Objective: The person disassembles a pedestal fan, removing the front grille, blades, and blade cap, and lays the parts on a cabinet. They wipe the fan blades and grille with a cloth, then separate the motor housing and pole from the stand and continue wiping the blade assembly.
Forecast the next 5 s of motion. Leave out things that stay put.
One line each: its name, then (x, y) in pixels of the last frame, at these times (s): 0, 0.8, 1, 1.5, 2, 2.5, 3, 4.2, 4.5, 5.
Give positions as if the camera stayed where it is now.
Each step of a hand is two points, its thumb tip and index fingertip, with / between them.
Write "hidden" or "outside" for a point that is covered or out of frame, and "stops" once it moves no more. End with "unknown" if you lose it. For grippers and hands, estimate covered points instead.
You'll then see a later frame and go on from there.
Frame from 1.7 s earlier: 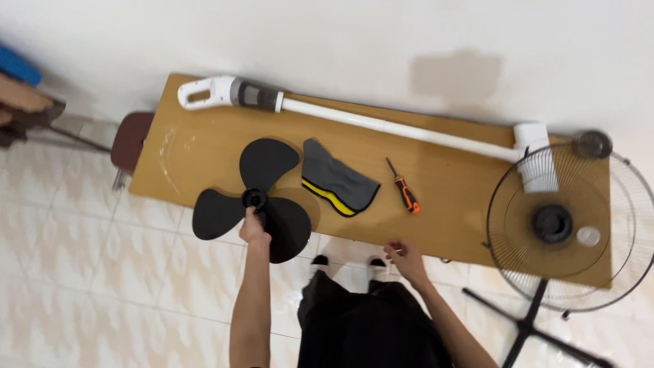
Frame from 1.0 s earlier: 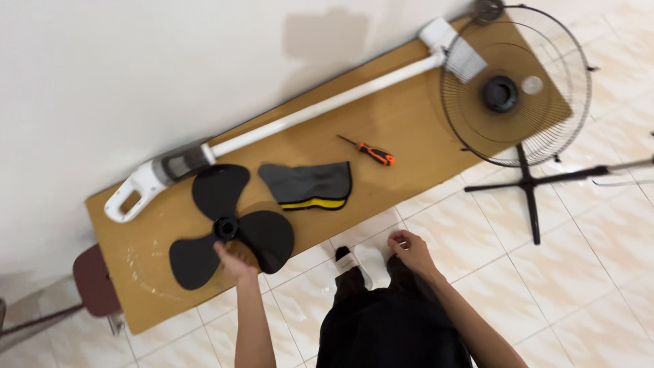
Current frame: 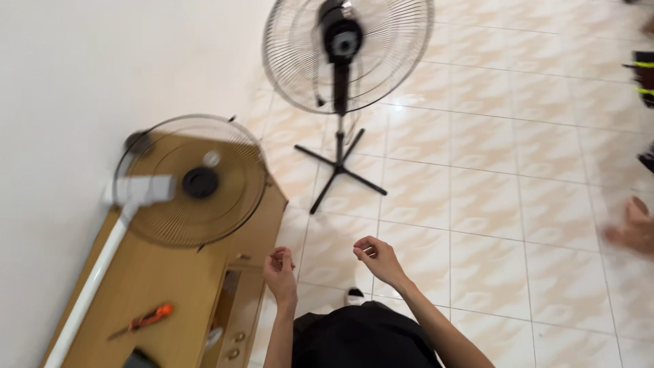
white plastic ring nut: (345, 44) (345, 44) (345, 44) (345, 44) (347, 43) (349, 34) (346, 39) (344, 34) (342, 23) (345, 45)
left hand: (287, 249)/(285, 249) (318, 155)/(316, 154) (300, 126)/(290, 124) (282, 76)/(267, 69) (276, 71)/(281, 73) (278, 71)/(283, 76) (277, 71)/(282, 76) (279, 76)/(286, 80) (279, 74)/(286, 77) (278, 78)/(285, 84)
right hand: (355, 250)/(356, 248) (346, 161)/(348, 160) (346, 110)/(345, 117) (346, 48)/(343, 70) (341, 50)/(340, 66) (339, 47)/(348, 57) (341, 62)/(357, 47) (333, 55)/(354, 53) (337, 56)/(338, 41) (338, 82)/(339, 73)

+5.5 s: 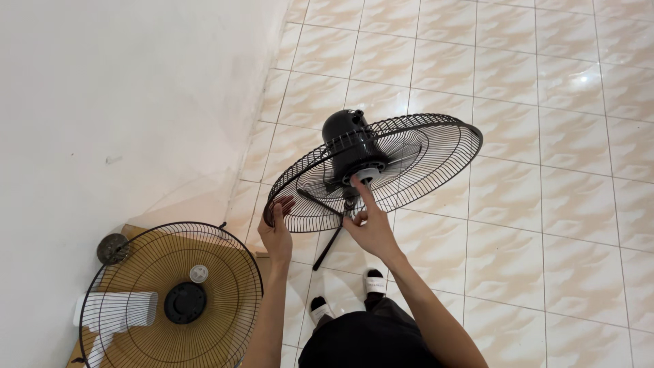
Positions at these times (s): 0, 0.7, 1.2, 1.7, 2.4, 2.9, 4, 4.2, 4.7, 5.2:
black wire rear grille with open hub: (368, 171) (368, 170) (368, 171) (367, 171) (374, 171) (370, 157) stops
white plastic ring nut: (366, 176) (365, 176) (364, 178) (364, 179) (386, 205) (349, 243) outside outside stops
left hand: (278, 204)/(286, 202) (279, 204)/(287, 201) (278, 204)/(287, 200) (278, 205)/(286, 201) (283, 206)/(286, 200) (297, 255)/(292, 249) outside outside outside (251, 301)/(240, 297)
right hand: (347, 222)/(356, 180) (348, 223)/(357, 180) (359, 216)/(370, 171) (358, 211)/(372, 183) (369, 205)/(387, 197) (344, 246)/(341, 246) outside outside (313, 361)/(316, 346) (396, 234)/(403, 231)

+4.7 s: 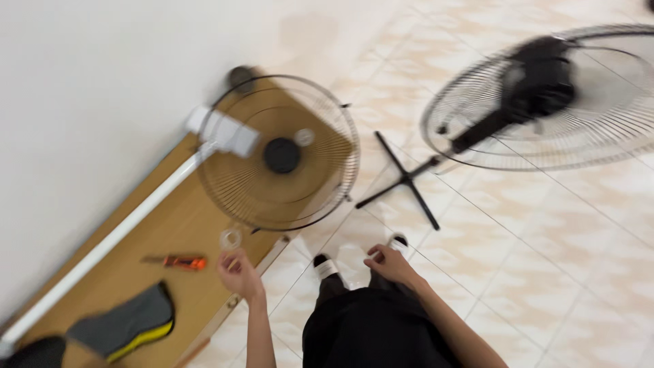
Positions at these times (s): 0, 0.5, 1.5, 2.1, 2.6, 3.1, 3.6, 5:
black wire rear grille with open hub: (542, 102) (542, 102) (483, 118) (482, 126) (467, 139) (421, 172) (326, 195) (128, 351)
gray and yellow cloth: (128, 324) (128, 324) (128, 324) (128, 324) (128, 324) (128, 324) (128, 324) (110, 321)
left hand: (238, 249)/(226, 251) (349, 181)/(339, 174) (427, 90)/(424, 89) (429, 92)/(426, 96) (410, 113)/(410, 114) (360, 156)/(359, 152) (248, 290)/(238, 275) outside
right hand: (366, 261)/(370, 254) (501, 195)/(505, 197) (626, 128)/(607, 125) (625, 139)/(604, 138) (606, 150)/(585, 149) (532, 181)/(517, 184) (411, 205)/(401, 212) (135, 319)/(133, 318)

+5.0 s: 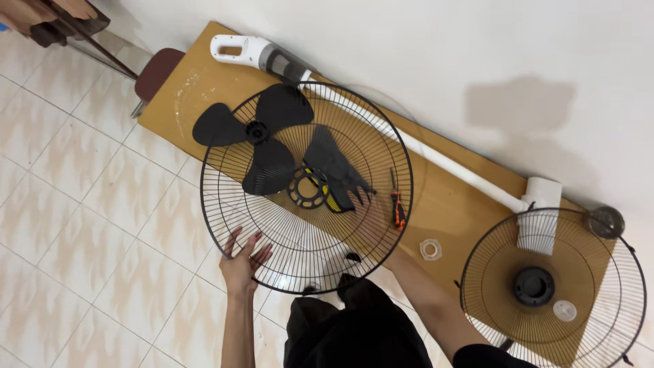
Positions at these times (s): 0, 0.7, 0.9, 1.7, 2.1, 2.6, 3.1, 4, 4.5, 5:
black wire rear grille with open hub: (308, 188) (329, 183) (328, 184) (356, 194) (366, 189) (364, 188) (359, 188) (359, 191) (351, 198) (351, 198)
gray and yellow cloth: (335, 172) (360, 294) (382, 287) (395, 271) (394, 273) (391, 280) (392, 279) (380, 300) (362, 273) (334, 262)
orange and black screwdriver: (398, 204) (398, 204) (398, 204) (429, 237) (428, 238) (421, 238) stops
left hand: (251, 238)/(242, 228) (271, 216)/(263, 206) (268, 217)/(261, 207) (302, 222)/(291, 212) (314, 213)/(306, 205) (315, 208)/(310, 201) (309, 201)/(309, 200) (291, 208)/(287, 206) (288, 231)/(287, 233) (307, 242)/(303, 236)
right hand: (349, 202)/(345, 195) (382, 277)/(378, 276) (393, 252)/(400, 250) (420, 254)/(430, 253) (412, 253)/(429, 252) (408, 257)/(419, 257) (412, 254)/(419, 263) (392, 300)/(392, 294) (380, 277)/(375, 270) (352, 252)/(343, 250)

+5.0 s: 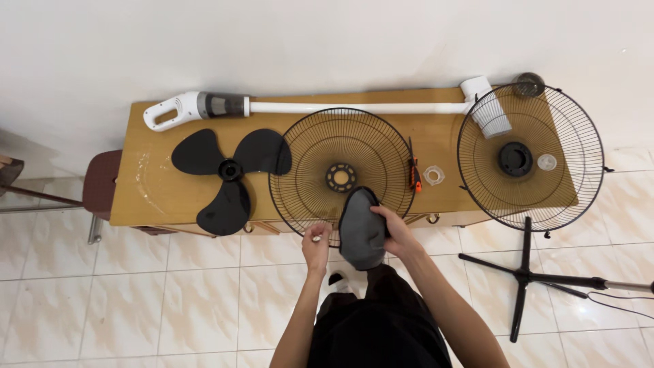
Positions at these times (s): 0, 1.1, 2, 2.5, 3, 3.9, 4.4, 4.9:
gray and yellow cloth: (362, 229) (357, 233) (331, 204) stops
left hand: (331, 224)/(324, 224) (345, 226)/(346, 226) (341, 203)/(315, 191) (411, 266)/(409, 257) (495, 351)/(496, 343) (572, 364)/(572, 357) (567, 322)/(567, 318) (566, 302)/(564, 298)
right hand: (372, 206)/(364, 210) (386, 216)/(378, 214) (416, 258)/(406, 259) (465, 300)/(452, 295) outside outside outside outside/(572, 360)

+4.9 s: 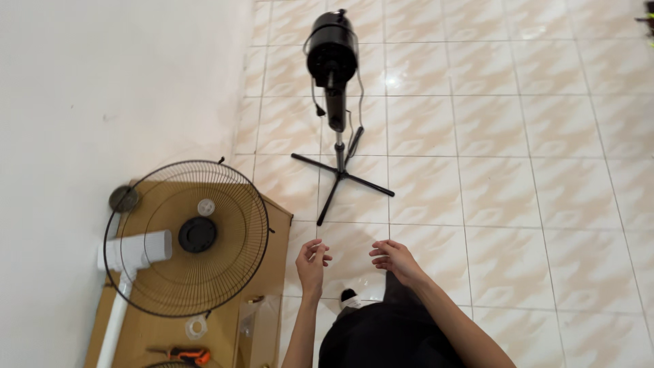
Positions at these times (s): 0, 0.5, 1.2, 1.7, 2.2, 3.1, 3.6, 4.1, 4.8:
left hand: (322, 245)/(321, 241) (341, 227)/(338, 225) (357, 223)/(354, 221) (340, 247)/(337, 245) (297, 303)/(295, 300) (332, 231)/(329, 226) (344, 184)/(338, 181) (323, 171)/(319, 168) (324, 149)/(315, 142)
right hand: (379, 242)/(373, 246) (389, 202)/(386, 208) (390, 189)/(389, 195) (369, 205)/(368, 210) (328, 248)/(328, 252) (387, 210)/(387, 215) (401, 161)/(399, 165) (380, 165)/(378, 169) (361, 152)/(363, 153)

